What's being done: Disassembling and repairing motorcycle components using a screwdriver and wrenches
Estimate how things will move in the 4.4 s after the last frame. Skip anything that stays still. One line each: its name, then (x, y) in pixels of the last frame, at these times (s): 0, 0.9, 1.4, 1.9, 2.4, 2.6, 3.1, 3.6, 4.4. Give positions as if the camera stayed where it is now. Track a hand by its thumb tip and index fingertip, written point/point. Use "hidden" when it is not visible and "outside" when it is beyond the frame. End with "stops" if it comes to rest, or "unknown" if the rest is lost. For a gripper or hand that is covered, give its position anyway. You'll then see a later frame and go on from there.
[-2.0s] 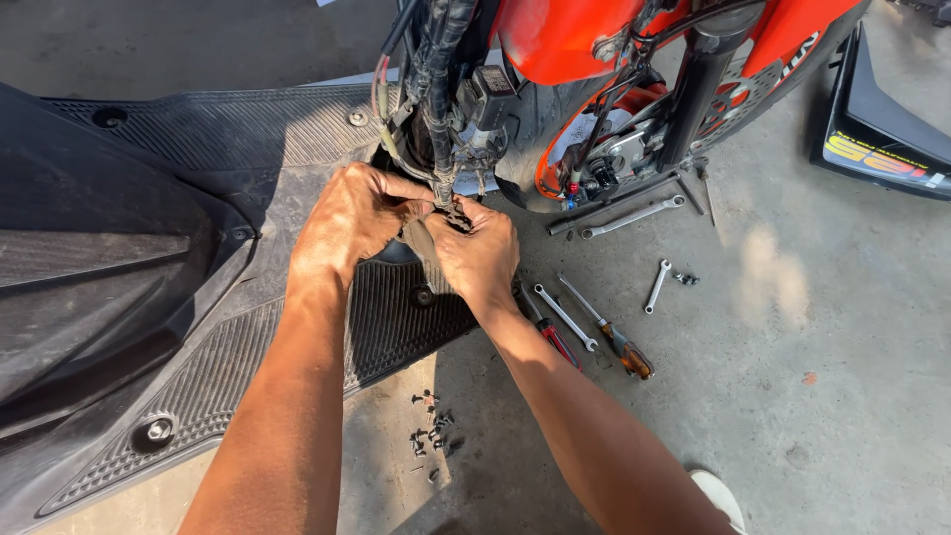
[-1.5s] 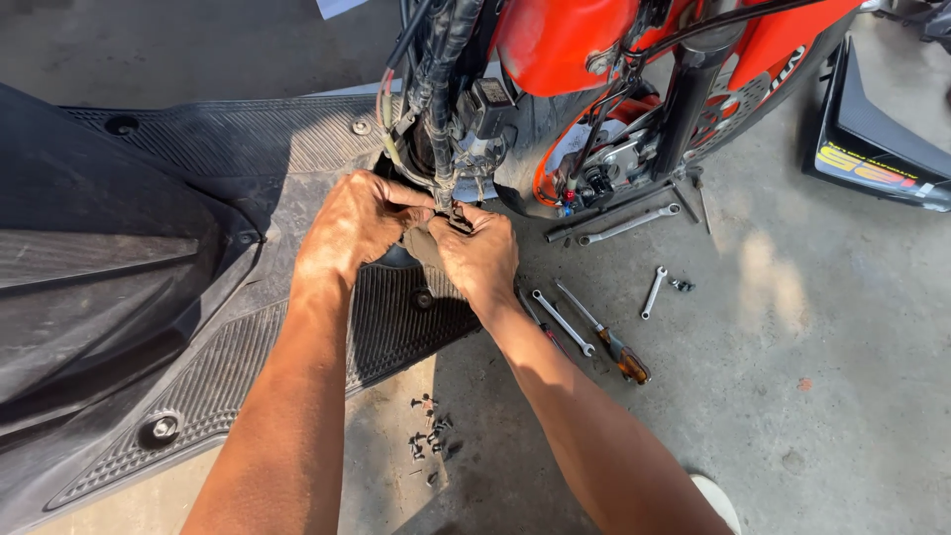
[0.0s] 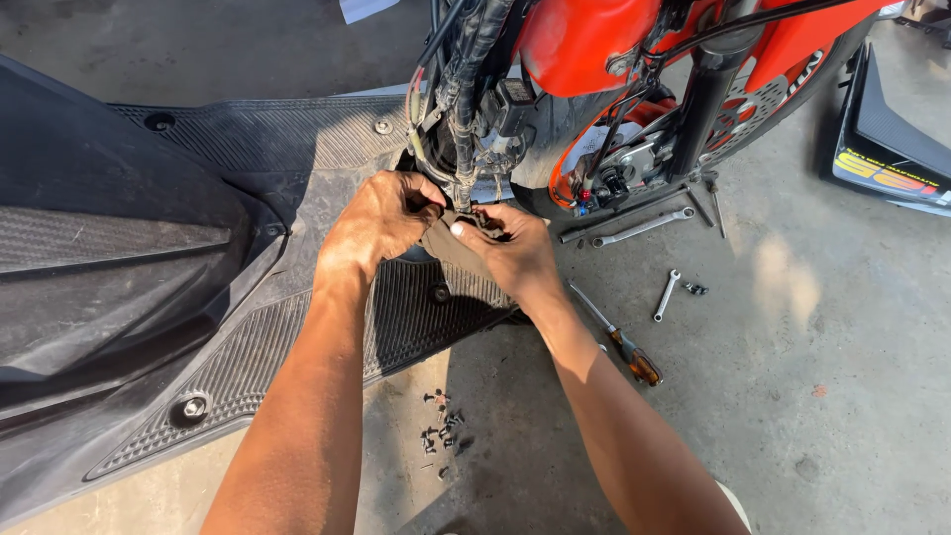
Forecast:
brown cloth rag: (450, 247) (450, 254) (445, 253) (445, 255) (439, 251) (441, 247) (444, 250) (456, 248) (472, 247)
right hand: (455, 227)/(466, 213) (451, 219)/(459, 211) (451, 226)/(455, 209) (446, 215)/(460, 210) (451, 222)/(464, 210) (455, 221)/(468, 206) (452, 231)/(459, 213) (463, 220)/(464, 208) (486, 207)/(492, 198)

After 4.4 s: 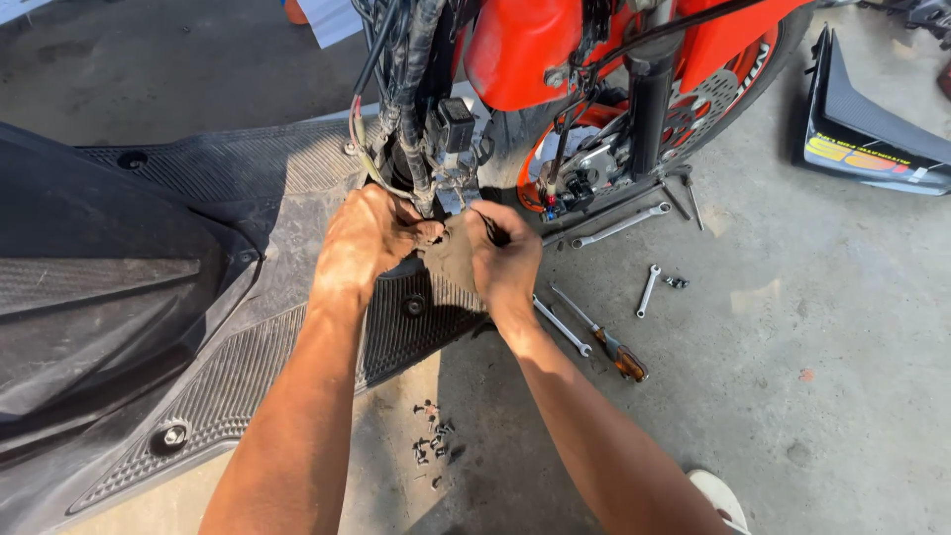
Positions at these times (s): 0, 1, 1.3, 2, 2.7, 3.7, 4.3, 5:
brown cloth rag: (452, 257) (462, 266) (467, 244) (473, 274) (476, 280) (476, 277) (476, 278) (478, 268)
left hand: (417, 237)/(423, 225) (452, 246)/(435, 241) (455, 252)/(432, 242) (466, 190)/(450, 218) (470, 191)/(445, 213) (468, 196)/(450, 211) (473, 197)/(446, 217) (470, 192)/(453, 205)
right hand: (462, 218)/(468, 208) (467, 227)/(467, 203) (473, 211)/(471, 182) (464, 218)/(454, 205) (478, 215)/(470, 244) (481, 226)/(495, 256) (480, 229)/(464, 227) (476, 220)/(471, 209)

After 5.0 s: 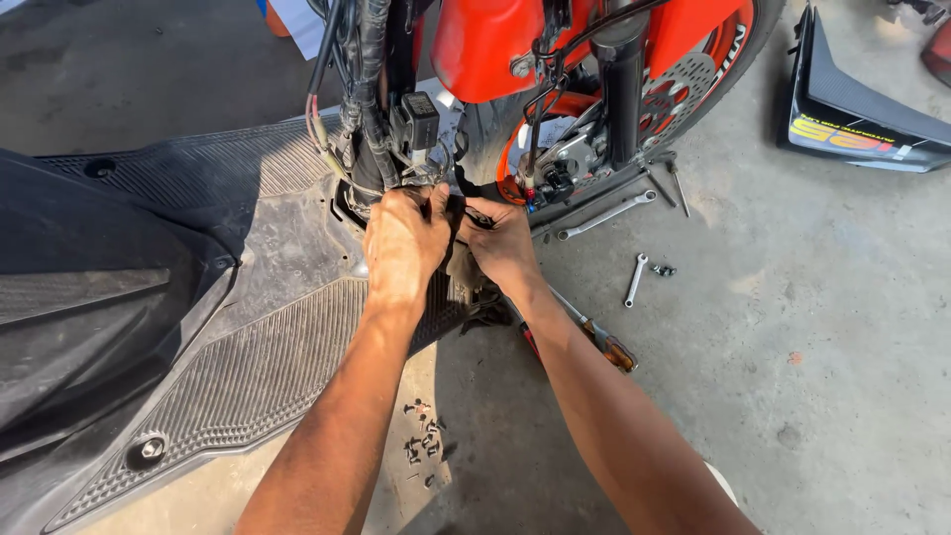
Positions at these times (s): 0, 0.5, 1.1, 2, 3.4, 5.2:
brown cloth rag: (462, 265) (460, 270) (458, 268) (463, 266) (494, 211) (456, 254)
left hand: (449, 188)/(433, 202) (451, 187)/(433, 205) (446, 192)/(435, 207) (444, 191)/(437, 206) (467, 240)/(449, 256) (428, 187)/(406, 195)
right hand: (459, 216)/(454, 205) (458, 220)/(459, 203) (462, 229)/(462, 215) (452, 213)/(457, 203) (530, 154)/(504, 161) (472, 259)/(467, 242)

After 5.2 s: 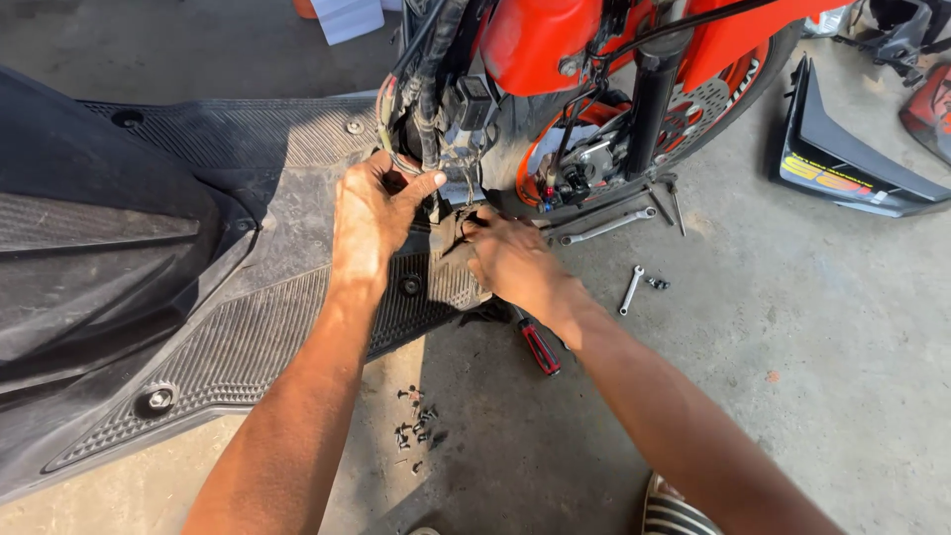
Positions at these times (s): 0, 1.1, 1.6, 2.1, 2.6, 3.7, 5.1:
brown cloth rag: (456, 253) (503, 262) (506, 225) (497, 254) (572, 293) (473, 297) (482, 296)
orange-handled screwdriver: (568, 323) (568, 323) (568, 323) (586, 326) (602, 322) (498, 374) (472, 363)
left hand: (448, 181)/(424, 186) (452, 180)/(432, 186) (502, 234)/(481, 233) (502, 236)/(493, 218) (560, 285)/(562, 267) (452, 269)/(454, 246) (469, 324)/(470, 294)
right hand: (472, 259)/(468, 243) (525, 251)/(504, 232) (516, 206)/(507, 180) (568, 320)/(582, 311) (590, 328)/(603, 327) (498, 393)/(495, 373) (472, 363)/(454, 377)

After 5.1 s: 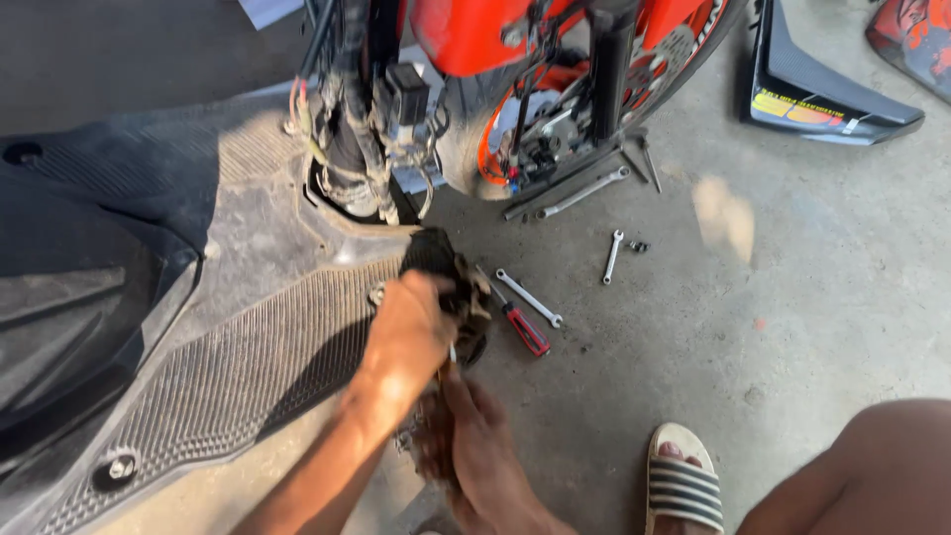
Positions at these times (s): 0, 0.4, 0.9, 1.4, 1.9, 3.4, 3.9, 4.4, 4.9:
brown cloth rag: (453, 290) (457, 286) (451, 288) (468, 330) (457, 329) (459, 324) (458, 313) (461, 327) (441, 284)
orange-handled screwdriver: (450, 369) (435, 366) (448, 387) (458, 421) (443, 427) (439, 424) (449, 406) (450, 421) (449, 365)
left hand: (444, 322)/(441, 289) (435, 294)/(426, 281) (448, 301)/(438, 282) (451, 370)/(459, 345) (419, 355)/(447, 316) (432, 366)/(453, 335) (440, 351)/(455, 324) (459, 340)/(435, 330) (434, 314)/(424, 326)
right hand: (451, 367)/(433, 384) (439, 341)/(425, 359) (450, 359)/(431, 382) (464, 425)/(450, 438) (442, 447)/(439, 445) (443, 392)/(440, 411) (449, 386)/(443, 400) (445, 418)/(449, 421) (443, 378)/(451, 359)

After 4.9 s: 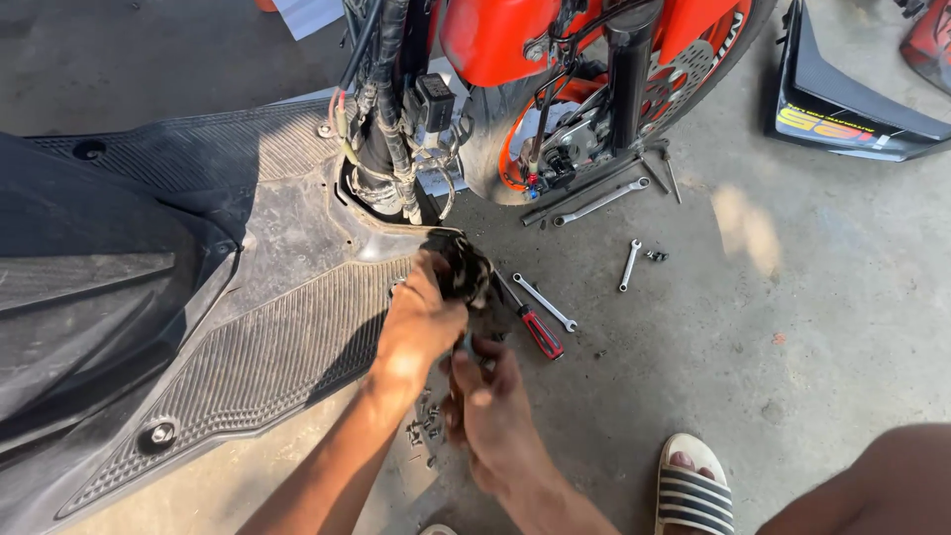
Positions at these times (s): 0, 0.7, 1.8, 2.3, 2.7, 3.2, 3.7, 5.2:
brown cloth rag: (461, 275) (471, 268) (442, 239) (437, 241) (409, 254) (402, 250) (377, 255) (468, 232)
orange-handled screwdriver: (467, 352) (522, 308) (492, 232) (481, 245) (443, 253) (442, 257) (416, 251) (536, 219)
left hand: (453, 304)/(444, 315) (488, 271)/(462, 270) (471, 261)/(452, 241) (483, 280)/(442, 244) (427, 294)/(405, 257) (447, 283)/(411, 252) (410, 266)/(396, 255) (540, 234)/(517, 227)
right hand: (461, 362)/(468, 346) (535, 336)/(530, 299) (507, 238)/(515, 246) (491, 248)/(497, 254) (459, 256)/(463, 262) (440, 269)/(457, 276) (419, 254)/(431, 250) (552, 234)/(574, 234)

